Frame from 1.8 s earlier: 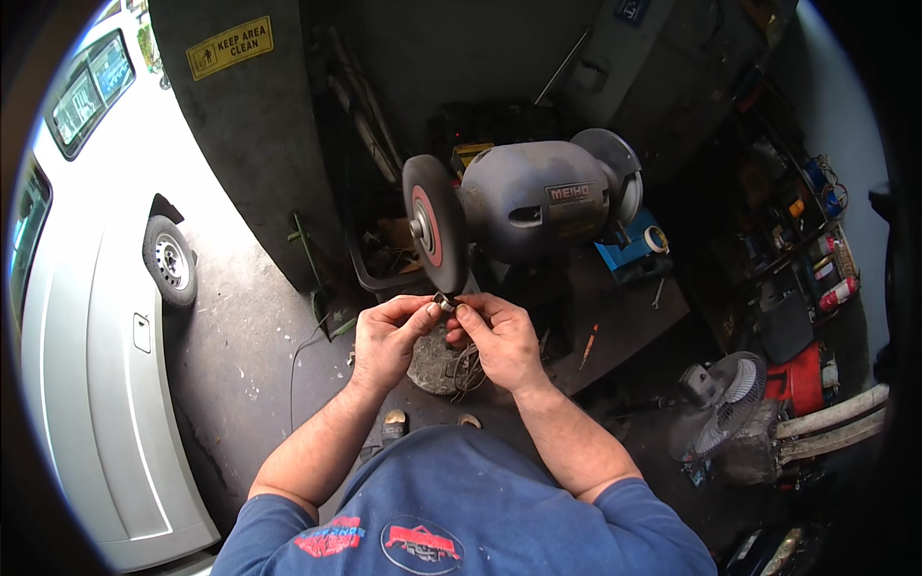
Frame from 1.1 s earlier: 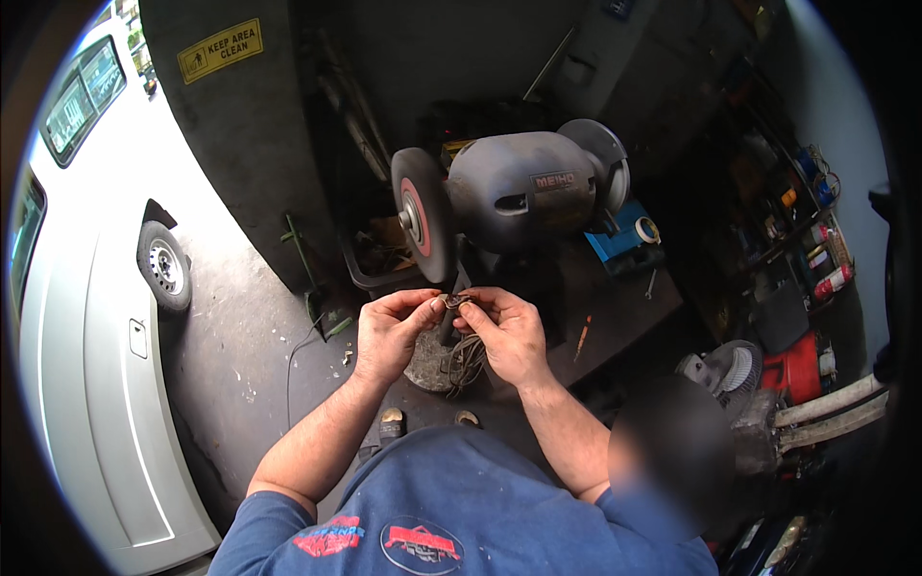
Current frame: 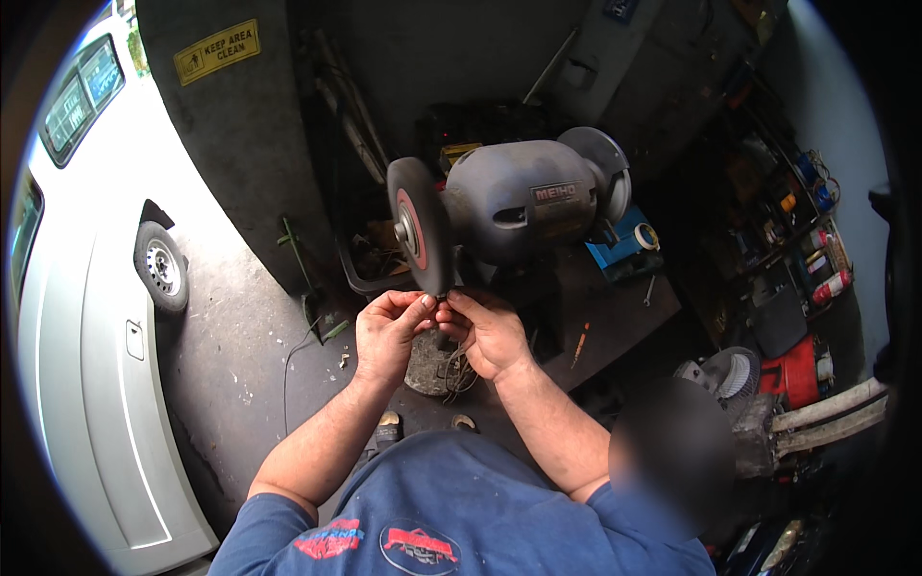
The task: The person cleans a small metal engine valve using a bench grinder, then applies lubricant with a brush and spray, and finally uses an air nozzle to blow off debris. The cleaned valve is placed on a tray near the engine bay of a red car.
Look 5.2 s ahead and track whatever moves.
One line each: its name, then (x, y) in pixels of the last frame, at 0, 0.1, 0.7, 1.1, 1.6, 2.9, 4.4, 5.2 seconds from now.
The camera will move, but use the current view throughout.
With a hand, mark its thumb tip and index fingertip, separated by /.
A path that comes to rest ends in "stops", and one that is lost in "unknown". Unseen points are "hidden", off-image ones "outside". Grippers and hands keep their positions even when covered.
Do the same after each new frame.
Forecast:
small metal rocker arm: (439, 300) (436, 299) (421, 294) (433, 305) (433, 301) (428, 302) (440, 303) (428, 304)
right hand: (459, 292)/(448, 294) (456, 292)/(446, 294) (440, 300)/(428, 298) (451, 306)/(438, 299) (448, 298)/(437, 292) (444, 301)/(431, 294) (455, 303)/(447, 300) (444, 302)/(433, 314)

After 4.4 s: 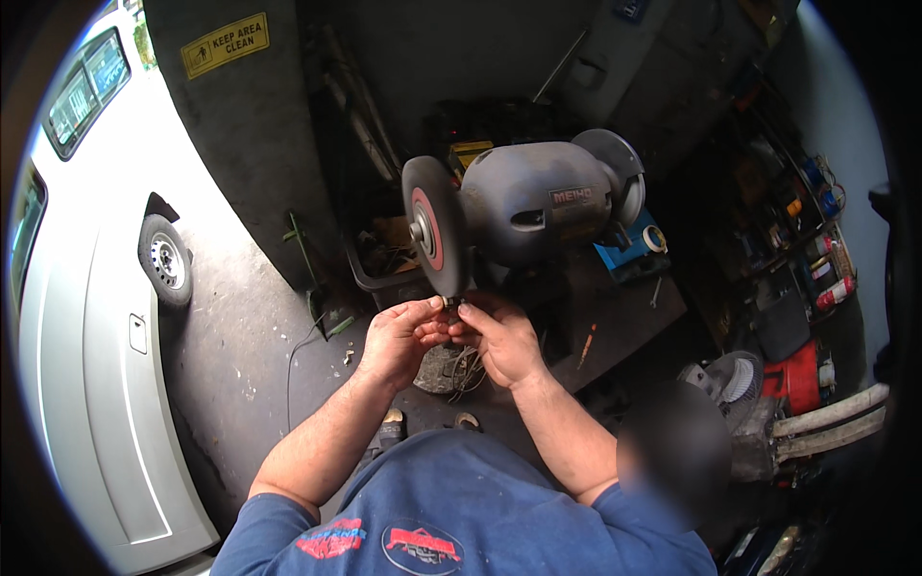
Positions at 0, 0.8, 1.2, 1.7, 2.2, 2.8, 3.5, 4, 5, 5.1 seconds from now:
small metal rocker arm: (451, 304) (440, 304) (434, 299) (432, 295) (448, 329) (454, 344) (439, 303) (444, 302) (436, 351) (437, 352)
left hand: (432, 298)/(442, 305) (423, 295)/(432, 293) (419, 287)/(426, 290) (418, 280)/(426, 284) (429, 322)/(436, 318) (437, 355)/(443, 330) (440, 311)/(436, 307) (435, 299)/(439, 304) (425, 333)/(443, 356) (424, 333)/(442, 357)
right hand: (467, 304)/(458, 300) (456, 303)/(444, 315) (448, 296)/(438, 310) (445, 289)/(434, 300) (458, 339)/(450, 349) (472, 341)/(463, 333) (458, 306)/(450, 305) (456, 310)/(444, 301) (452, 339)/(438, 330) (453, 339)/(439, 331)

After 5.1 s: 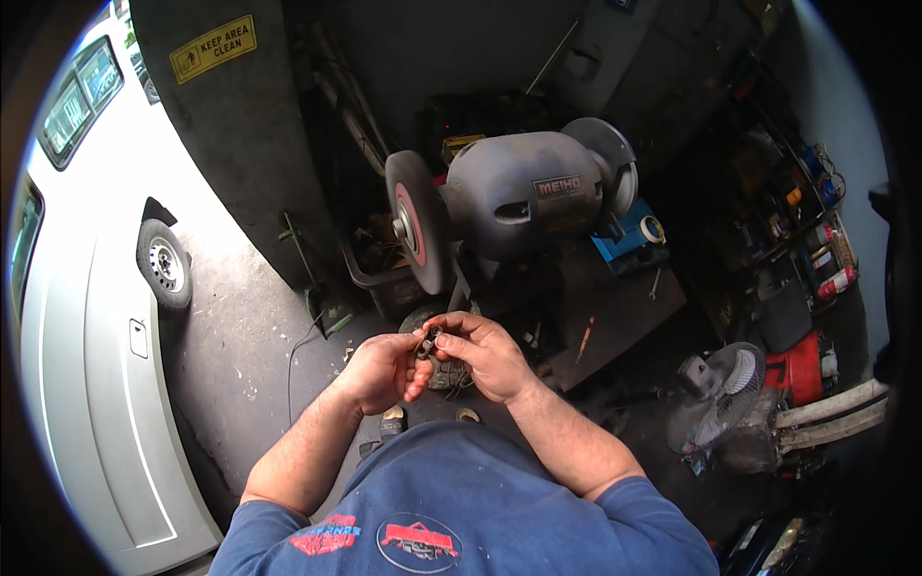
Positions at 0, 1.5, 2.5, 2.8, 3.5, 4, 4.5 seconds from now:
small metal rocker arm: (428, 344) (421, 291) (437, 295) (440, 303) (438, 290) (431, 289) (476, 340)
left hand: (414, 325)/(433, 349) (418, 300)/(415, 293) (431, 302)/(430, 295) (431, 313)/(432, 302) (431, 297)/(433, 292) (427, 297)/(428, 293) (464, 355)/(461, 326)
right hand: (443, 331)/(429, 323) (436, 295)/(420, 294) (449, 298)/(436, 293) (449, 307)/(442, 300) (450, 291)/(438, 286) (445, 292)/(434, 286) (480, 354)/(482, 326)

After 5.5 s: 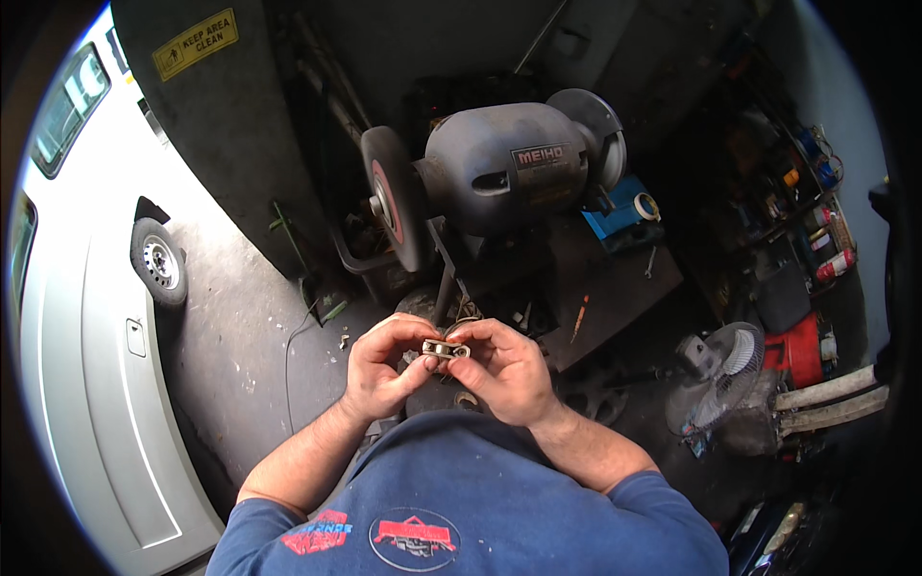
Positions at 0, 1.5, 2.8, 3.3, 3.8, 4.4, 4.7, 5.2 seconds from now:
small metal rocker arm: (445, 350) (404, 276) (510, 368) (503, 387) (408, 406) (364, 427) (373, 421) (384, 418)
hacksaw blade with worn orange paint: (579, 318) (579, 318) (575, 316) (582, 323) (538, 400) (467, 422) (481, 424) (493, 405)
left hand: (434, 363)/(432, 336) (388, 265)/(393, 268) (512, 382)/(511, 361) (505, 398)/(502, 373) (404, 419)/(412, 393) (364, 436)/(367, 411) (373, 429)/(376, 407) (384, 427)/(387, 404)
right hand: (457, 359)/(450, 337) (417, 273)/(403, 284) (563, 331)/(576, 336) (587, 342)/(587, 345) (492, 397)/(483, 388) (389, 438)/(392, 424) (397, 437)/(399, 422) (418, 433)/(416, 416)

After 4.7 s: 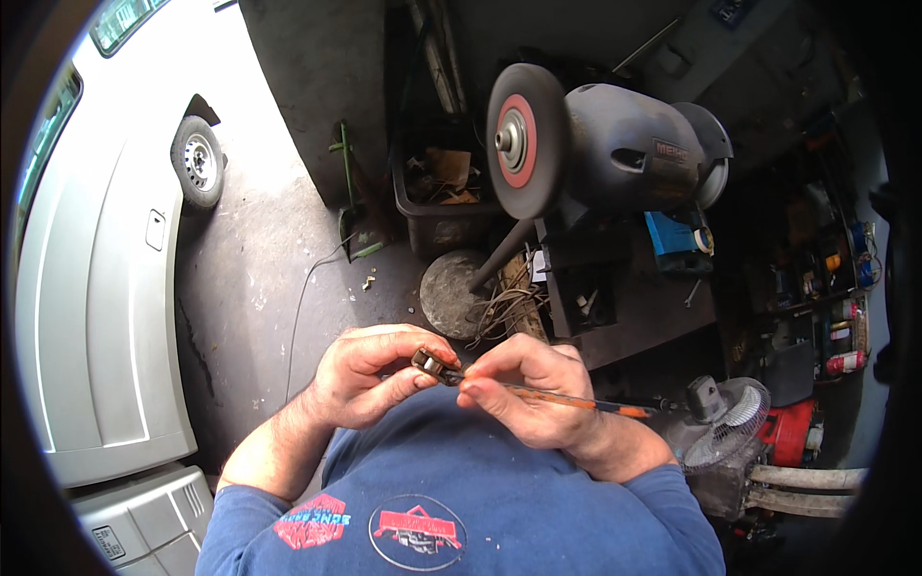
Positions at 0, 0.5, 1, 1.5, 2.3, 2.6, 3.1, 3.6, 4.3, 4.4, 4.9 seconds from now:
small metal rocker arm: (436, 369) (453, 368) (459, 363) (443, 368) (432, 389) (430, 394) (416, 371) (437, 406) (446, 399) stops
hacksaw blade with worn orange paint: (558, 397) (583, 376) (588, 369) (585, 359) (580, 404) (572, 425) (576, 428) (589, 413) (577, 401) (578, 394) (579, 404)
left hand: (436, 378)/(443, 354) (453, 378)/(458, 353) (448, 363)/(462, 344) (438, 381)/(453, 352) (424, 401)/(445, 375) (432, 411)/(439, 387) (413, 382)/(421, 356) (445, 418)/(437, 393) (450, 403)/(445, 388) (448, 399)/(444, 385) (443, 403)/(434, 399)
right hand: (468, 393)/(472, 376) (495, 393)/(496, 373) (496, 404)/(497, 388) (484, 382)/(486, 371) (490, 415)/(486, 391) (478, 426)/(466, 407) (485, 438)/(478, 421) (499, 418)/(503, 395) (489, 405)/(492, 382) (488, 415)/(490, 392) (496, 409)/(500, 388)

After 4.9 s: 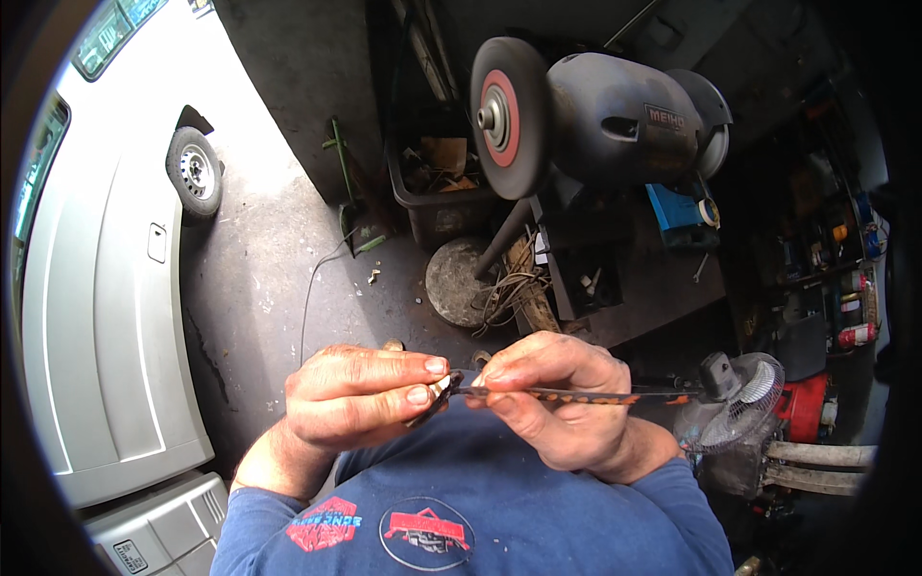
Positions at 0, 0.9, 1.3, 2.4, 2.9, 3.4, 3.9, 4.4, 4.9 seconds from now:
small metal rocker arm: (438, 396) (441, 395) (440, 385) (442, 366) (442, 358) (455, 350) (451, 352) (448, 366) (457, 371)
hacksaw blade with worn orange paint: (576, 396) (578, 393) (576, 382) (570, 367) (582, 373) (589, 370) (592, 356) (569, 377) (594, 378)
left hand: (439, 397)/(427, 394) (446, 400)/(431, 389) (442, 384)/(430, 380) (443, 370)/(432, 353) (437, 381)/(421, 342) (446, 373)/(434, 340) (441, 367)/(436, 340) (440, 387)/(444, 350) (446, 394)/(449, 356)
right hand: (493, 402)/(495, 379) (495, 400)/(496, 373) (501, 387)/(500, 364) (496, 369)/(498, 343) (494, 372)/(503, 342) (500, 360)/(506, 332) (515, 357)/(523, 333) (492, 380)/(494, 362) (506, 386)/(507, 363)

